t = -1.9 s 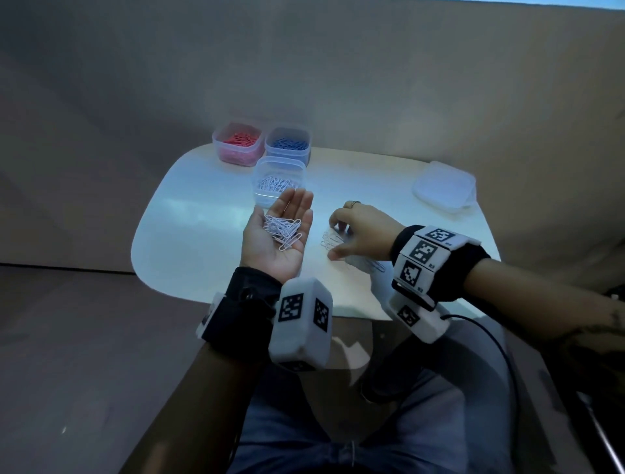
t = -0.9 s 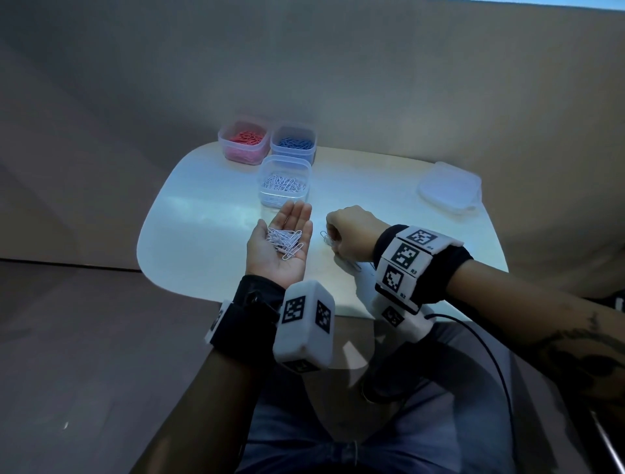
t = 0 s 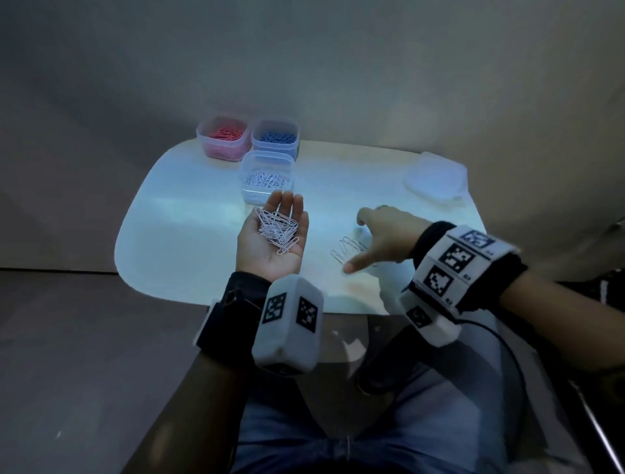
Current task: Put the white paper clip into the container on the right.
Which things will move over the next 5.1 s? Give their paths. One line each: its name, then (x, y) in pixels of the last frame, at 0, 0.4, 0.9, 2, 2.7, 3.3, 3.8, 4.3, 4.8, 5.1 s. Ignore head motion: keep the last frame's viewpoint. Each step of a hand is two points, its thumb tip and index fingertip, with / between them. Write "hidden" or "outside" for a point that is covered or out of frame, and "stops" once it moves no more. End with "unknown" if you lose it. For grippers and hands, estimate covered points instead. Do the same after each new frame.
clear container of white paper clips: (266, 177) (266, 177) (266, 177) (266, 177) (266, 177) (266, 177) (283, 189) (284, 201) (314, 187) (332, 173)
handful of white paper clips: (278, 230) (282, 233) (285, 238) (277, 229) (283, 245) (273, 234) (244, 166) (285, 197) (315, 187) (332, 176)
small bunch of white paper clips: (350, 251) (344, 243) (343, 227) hidden hidden hidden hidden hidden hidden hidden
left hand: (267, 203)/(285, 192) (271, 207)/(288, 195) (270, 216)/(290, 202) (262, 210)/(280, 196) (270, 226)/(286, 211) (255, 211)/(277, 196) (236, 142)/(254, 136) (304, 180)/(301, 176) (289, 177)/(286, 178) (305, 156)/(303, 158)
right hand: (343, 269)/(364, 231) (348, 250)/(362, 248) (346, 236)/(353, 238) (362, 251)/(367, 253) (353, 277)/(362, 282) (280, 172)/(287, 169) (285, 195)/(292, 203) (295, 199)/(298, 202) (408, 160)/(424, 136) (410, 181)/(428, 176)

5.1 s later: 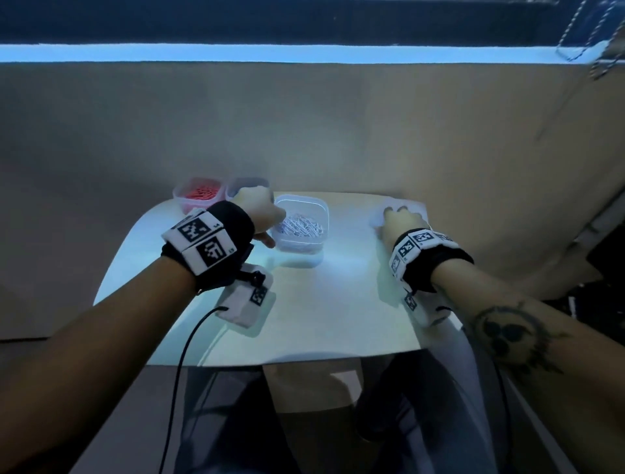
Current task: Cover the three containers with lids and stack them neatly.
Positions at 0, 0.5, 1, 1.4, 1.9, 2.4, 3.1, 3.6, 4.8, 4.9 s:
clear container of white paper clips: (301, 224) (318, 210) (318, 168) (338, 193) (343, 197) (347, 227) (349, 216) (353, 214) (323, 265) (315, 261)
translucent square lid: (398, 210) (400, 174) (349, 153) (343, 179) (345, 184) (349, 217) (349, 207) (355, 206) (323, 257) (315, 252)
handful of white paper clips: (301, 227) (318, 213) hidden hidden hidden hidden hidden hidden hidden hidden
left hand: (274, 211)/(272, 213) (297, 193)/(289, 198) (315, 113)/(306, 143) (316, 128)/(330, 157) (339, 166)/(351, 171) (341, 179)/(358, 189) (349, 168)/(340, 173) (340, 169)/(342, 160) (312, 226)/(312, 234) (301, 226)/(305, 236)
right hand: (376, 223)/(392, 216) (425, 155)/(422, 170) (355, 131)/(355, 123) (343, 152)/(337, 141) (348, 160)/(341, 140) (346, 193)/(333, 176) (351, 166)/(346, 186) (359, 166)/(354, 178) (318, 216)/(330, 239) (309, 230)/(316, 227)

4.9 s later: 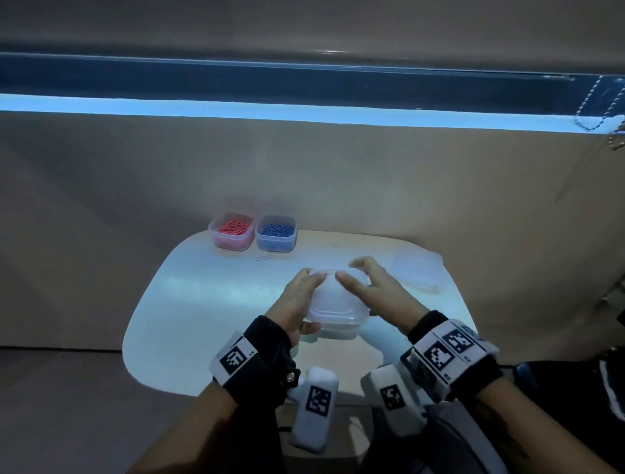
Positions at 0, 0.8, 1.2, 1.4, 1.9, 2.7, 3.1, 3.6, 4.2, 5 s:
clear container of white paper clips: (337, 304) (338, 245) stops
clear container of blue paper clips: (276, 234) (276, 225) (298, 254) (309, 270) (301, 269) (333, 281) (357, 289) (358, 297) (325, 319) (296, 248)
translucent square lid: (337, 295) (330, 233) stops
translucent square lid: (418, 267) (418, 267) (418, 267) (414, 264) (414, 274) (379, 284) (371, 284) (364, 291) (327, 310) (296, 238)
left hand: (325, 269)/(329, 279) (300, 243)/(292, 235) (294, 245)/(290, 249) (306, 266)/(305, 273) (303, 295)/(288, 233) (347, 313)/(337, 233) (365, 322)/(352, 238) (369, 275)/(361, 266) (324, 280)/(330, 290) (293, 258)/(286, 225)
right hand: (334, 274)/(339, 270) (336, 238)/(339, 206) (397, 282)/(420, 260) (404, 288)/(416, 266) (405, 292)/(424, 260) (365, 254)/(367, 247) (358, 255)/(359, 265) (349, 264)/(357, 265) (323, 279)/(317, 300) (396, 293)/(420, 264)

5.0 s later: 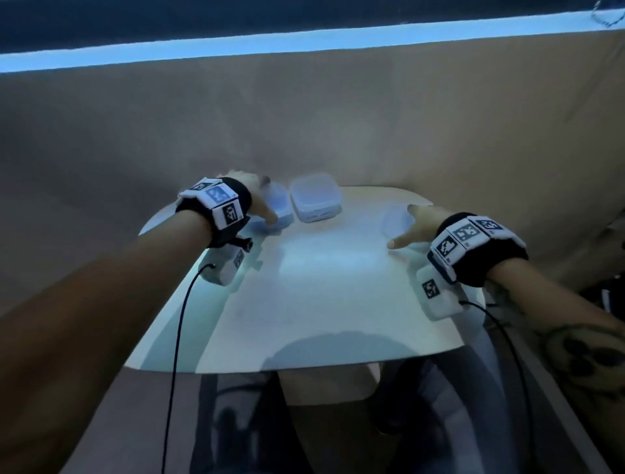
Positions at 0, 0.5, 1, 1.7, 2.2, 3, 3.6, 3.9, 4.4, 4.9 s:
clear container of white paper clips: (316, 201) (316, 201) (316, 201) (316, 201) (318, 193) (181, 268) (155, 277) (145, 271) (150, 269) (167, 274)
clear container of blue paper clips: (276, 208) (286, 194) stops
translucent square lid: (315, 190) (315, 190) (315, 190) (315, 190) (324, 183) (239, 249) (249, 262) (249, 262) (249, 262) (271, 264)
translucent square lid: (275, 197) (286, 183) stops
translucent square lid: (399, 223) (371, 206) (320, 193) (346, 266) (354, 274) stops
handful of white paper clips: hidden hidden hidden hidden hidden hidden (213, 274) (203, 270) (201, 264) (211, 265)
white paper clip: hidden hidden hidden hidden hidden hidden (239, 224) (231, 223) (214, 222) hidden
left hand: (274, 220)/(264, 185) (282, 203)/(272, 160) (238, 193)/(215, 198) (235, 200)/(219, 179) (306, 240)/(292, 221) (266, 276)/(265, 252) (218, 303)/(217, 249) (207, 304)/(206, 246) (209, 296)/(203, 243) (215, 294)/(211, 243)
right hand: (389, 244)/(413, 211) (364, 231)/(378, 186) (317, 213)/(323, 174) (349, 297)/(344, 243) (311, 210)/(331, 172) (239, 222)/(254, 243) (268, 223)/(274, 232) (239, 216)/(242, 201) (209, 224)/(217, 228) (273, 272)/(275, 237)

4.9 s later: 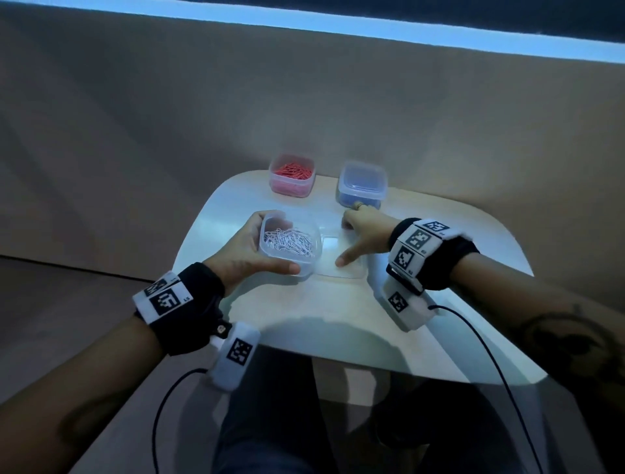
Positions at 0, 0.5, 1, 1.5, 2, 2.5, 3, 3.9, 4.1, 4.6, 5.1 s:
clear container of white paper clips: (290, 244) (342, 254) (459, 231) (465, 187) (450, 201) stops
clear container of red paper clips: (292, 175) (292, 175) (292, 175) (292, 175) (306, 168) (304, 179) (392, 215) (424, 239) (414, 255) (399, 275) (358, 241)
translucent square lid: (340, 254) (349, 242) (441, 216) (449, 177) (437, 191) stops
translucent square lid: (422, 284) (422, 284) (422, 284) (422, 284) (422, 284) (429, 261) (411, 201) (443, 224) (430, 243) (410, 265) (368, 230)
left hand: (293, 272)/(289, 221) (353, 272)/(334, 191) (451, 212)/(415, 182) (417, 175)/(392, 180) (327, 176)/(304, 148) (325, 175)/(278, 134) (411, 251)/(381, 137) (455, 238)/(429, 207) (416, 223)/(423, 220) (408, 230)/(408, 245) (376, 280)/(364, 200)
right hand: (336, 262)/(342, 228) (353, 262)/(339, 229) (425, 209)/(414, 233) (427, 174)/(435, 197) (424, 239)/(443, 233) (422, 248)/(433, 240) (410, 225)/(392, 188) (434, 216)/(439, 201) (428, 226)/(433, 219) (417, 232)/(414, 249) (375, 209)/(361, 224)

